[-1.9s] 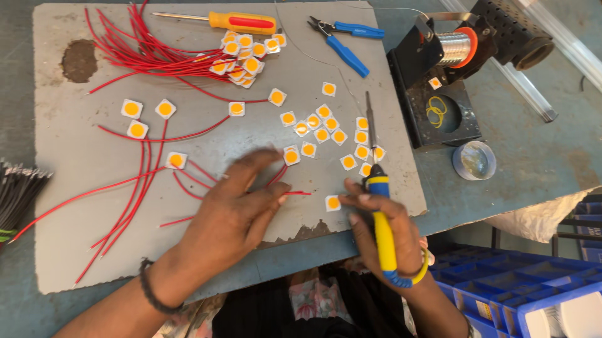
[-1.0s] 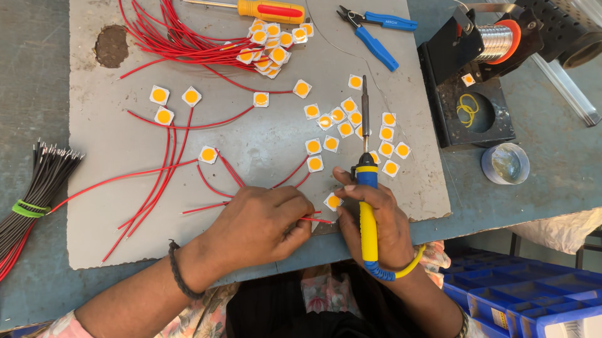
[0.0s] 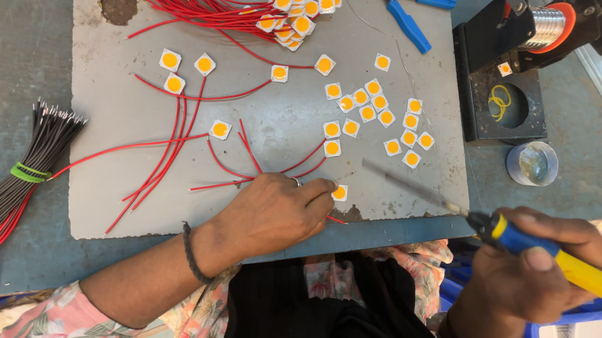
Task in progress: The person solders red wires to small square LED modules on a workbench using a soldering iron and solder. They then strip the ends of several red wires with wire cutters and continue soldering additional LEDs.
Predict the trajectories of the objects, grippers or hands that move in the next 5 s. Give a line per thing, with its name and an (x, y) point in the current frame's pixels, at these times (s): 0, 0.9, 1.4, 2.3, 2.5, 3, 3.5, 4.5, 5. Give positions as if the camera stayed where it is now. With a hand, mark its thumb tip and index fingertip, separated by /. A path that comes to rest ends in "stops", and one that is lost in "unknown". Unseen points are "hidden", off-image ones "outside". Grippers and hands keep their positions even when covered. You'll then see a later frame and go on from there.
yellow and blue soldering iron: (508, 235) (450, 247) (449, 245) (443, 250) (462, 245) (468, 151) (399, 156) (384, 171) (493, 221)
square LED module: (340, 192) (340, 192) (340, 192) (341, 192) (341, 193) (330, 179) (332, 151) stops
square LED module: (392, 147) (392, 147) (392, 147) (392, 147) (392, 147) (392, 147) (392, 147) (342, 195) (344, 194)
left hand: (318, 211)/(316, 201) (319, 210)/(319, 200) (316, 210)/(316, 201) (317, 211)/(314, 205) (319, 210)/(314, 205) (315, 202)/(310, 189) (308, 170)/(314, 155) (323, 213)/(320, 199) (320, 208)/(318, 198)
right hand: (538, 250)/(530, 230) (458, 255)/(462, 236) (454, 250)/(460, 231) (448, 261)/(452, 236) (472, 256)/(481, 235) (446, 179)/(456, 155) (367, 191)/(379, 172) (352, 203)/(367, 183) (532, 235)/(520, 214)

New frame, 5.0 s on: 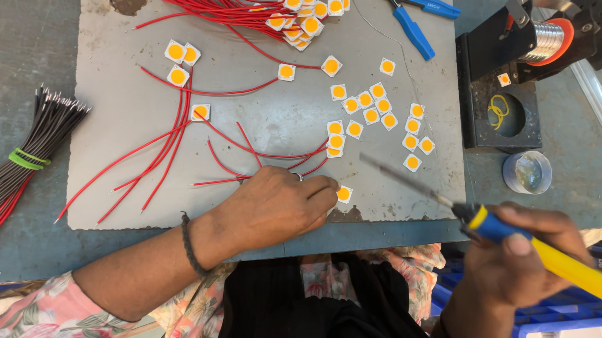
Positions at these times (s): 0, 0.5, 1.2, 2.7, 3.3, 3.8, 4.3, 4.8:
yellow and blue soldering iron: (489, 225) (453, 245) (445, 248) (531, 229) (518, 211) (521, 209) (527, 220) (534, 233)
square LED module: (336, 142) (336, 142) (336, 142) (354, 167) hidden hidden hidden hidden
square LED module: (286, 72) (286, 72) (286, 72) (286, 72) (286, 72) (298, 69) hidden hidden
left hand: (319, 207)/(318, 197) (320, 208)/(316, 201) (320, 210)/(317, 199) (319, 159)/(319, 154) (167, 74)/(146, 72) (268, 81)/(252, 69) (121, 41)/(113, 44) (181, 127)/(158, 122)
right hand: (527, 241)/(516, 220) (477, 254)/(479, 236) (460, 256)/(465, 239) (539, 237)/(529, 222) (531, 231)/(520, 217) (533, 226)/(522, 211) unknown

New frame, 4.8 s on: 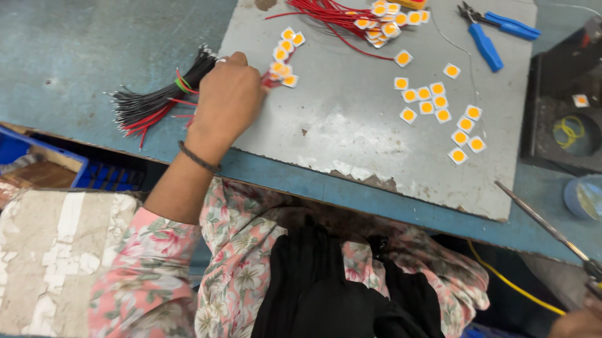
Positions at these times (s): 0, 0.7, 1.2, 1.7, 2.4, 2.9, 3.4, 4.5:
yellow and blue soldering iron: (593, 270) (560, 245) outside outside outside outside stops
black wire bundle with green band: (173, 90) (173, 90) (173, 90) (248, 134) (344, 191) (336, 205) (339, 202) (341, 213)
bunch of red wires: (150, 118) (150, 118) (150, 118) (233, 149) (358, 196) (358, 204) (360, 203) (366, 207)
left hand: (266, 94)/(252, 87) (297, 5)/(292, 13) (246, 32)/outside unknown
right hand: outside outside/(578, 253) unknown

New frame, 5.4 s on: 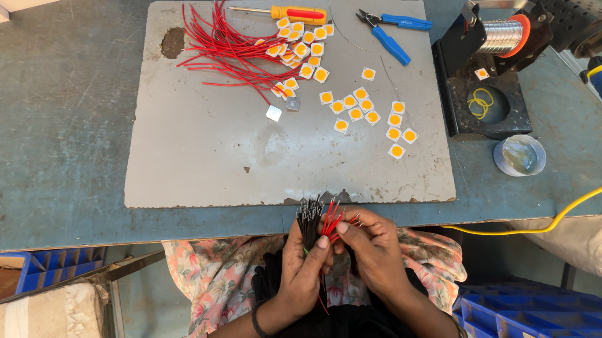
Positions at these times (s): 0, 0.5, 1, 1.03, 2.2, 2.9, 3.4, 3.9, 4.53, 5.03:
black wire bundle with green band: (309, 231) (308, 222) (304, 218) (304, 218) (308, 224) (315, 236) (305, 231) (304, 228) (321, 238) (309, 241)
bunch of red wires: (330, 226) (325, 228) (323, 224) (323, 224) (328, 220) (333, 221) (328, 222) (325, 221) (351, 225) (343, 231)
left hand: (323, 240)/(328, 227) (314, 230)/(327, 228) (315, 226)/(323, 225) (315, 226)/(323, 225) (324, 234)/(328, 222) (334, 240)/(330, 232) (322, 235)/(328, 234) (321, 233)/(326, 232) (337, 245)/(342, 241) (323, 245)/(319, 242)
right hand: (340, 225)/(330, 222) (340, 226)/(332, 228) (337, 226)/(337, 224) (336, 226)/(337, 224) (338, 226)/(339, 210) (339, 227)/(342, 224) (337, 229)/(339, 226) (339, 228)/(340, 224) (339, 229)/(334, 224) (336, 242)/(323, 224)

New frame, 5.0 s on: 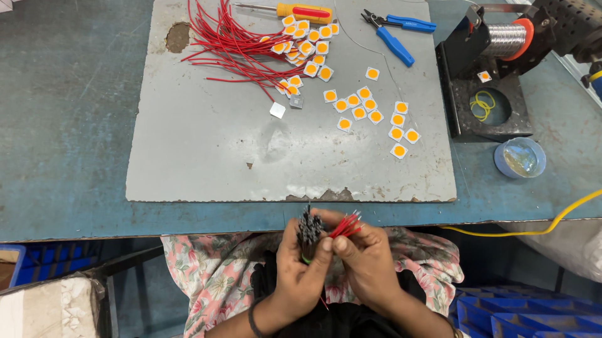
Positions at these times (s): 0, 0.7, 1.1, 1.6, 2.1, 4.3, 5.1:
blue-handled wire cutters: (394, 32) (394, 32) (394, 32) (394, 32) (394, 32) hidden (395, 268)
black wire bundle with green band: (309, 238) (153, 296) (108, 155) stops
bunch of red wires: (344, 229) (360, 244) (371, 255) (368, 230) (368, 229) (319, 237) (328, 245)
left hand: (324, 242)/(319, 239) (185, 271)/(174, 257) (336, 275)/(340, 257) (356, 246)/(369, 237) (358, 246)/(369, 240) (335, 243)/(335, 245) (345, 250)/(341, 255)

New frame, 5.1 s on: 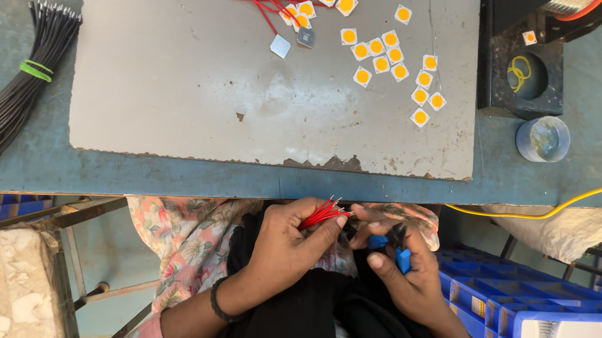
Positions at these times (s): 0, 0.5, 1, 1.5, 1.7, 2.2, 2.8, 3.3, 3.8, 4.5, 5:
blue-handled wire cutters: (393, 247) (405, 235) (405, 239) (360, 256) (360, 253) (361, 252) (362, 253) (365, 256) (370, 258) (389, 265) (384, 269)
bunch of red wires: (321, 215) (314, 218) (309, 220) (316, 230) (320, 231) (323, 230) (322, 230) (328, 233) (333, 234) (372, 241) (348, 230)
left hand: (340, 222)/(334, 227) (329, 227)/(333, 225) (323, 229)/(328, 224) (331, 237)/(338, 231) (336, 237)/(342, 232) (339, 236)/(344, 232) (334, 240)/(341, 233) (339, 241)/(346, 234) (346, 242)/(353, 235) (384, 252)/(385, 242) (360, 235)/(357, 236)
right hand: (372, 257)/(374, 230) (403, 245)/(392, 212) (413, 250)/(389, 223) (360, 262)/(337, 240) (360, 261)/(336, 241) (357, 261)/(337, 237) (355, 263)/(342, 244) (358, 265)/(346, 247) (360, 265)/(348, 252) (386, 269)/(368, 261) (380, 274)/(360, 259)

